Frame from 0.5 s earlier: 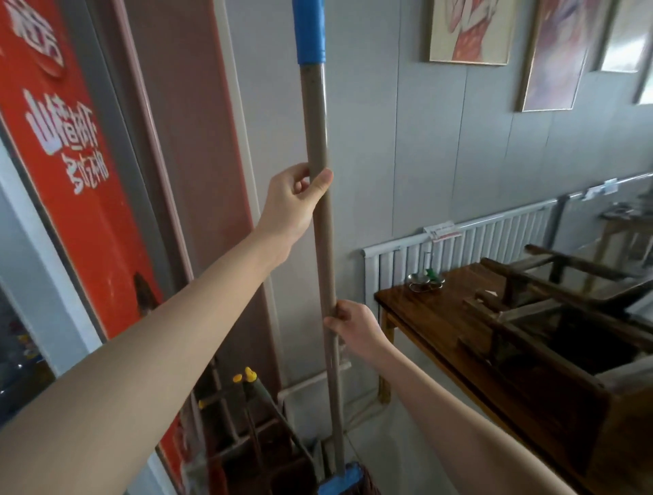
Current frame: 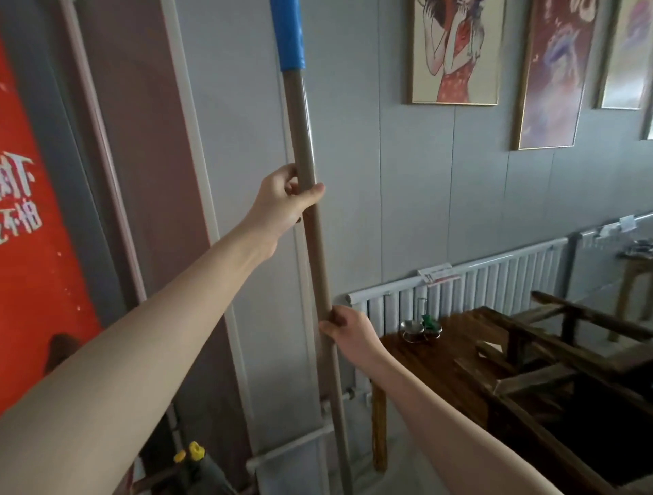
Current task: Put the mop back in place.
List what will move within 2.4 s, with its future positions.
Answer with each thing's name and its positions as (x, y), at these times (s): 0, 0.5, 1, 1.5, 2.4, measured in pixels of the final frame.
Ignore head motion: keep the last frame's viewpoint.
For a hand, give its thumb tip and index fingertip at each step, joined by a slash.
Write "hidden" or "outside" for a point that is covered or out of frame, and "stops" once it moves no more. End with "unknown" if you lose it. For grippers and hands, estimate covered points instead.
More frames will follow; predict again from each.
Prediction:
mop with blue grip: (322, 296) (355, 245) (355, 268) (353, 286) (338, 326)
left hand: (322, 184)/(320, 181) (353, 156)/(352, 142) (353, 214)/(349, 195) (352, 249)/(350, 230) (329, 301)/(323, 289)
right hand: (320, 323)/(322, 326) (352, 268)/(358, 276) (355, 289)/(354, 291) (353, 312)/(354, 308) (340, 348)/(338, 346)

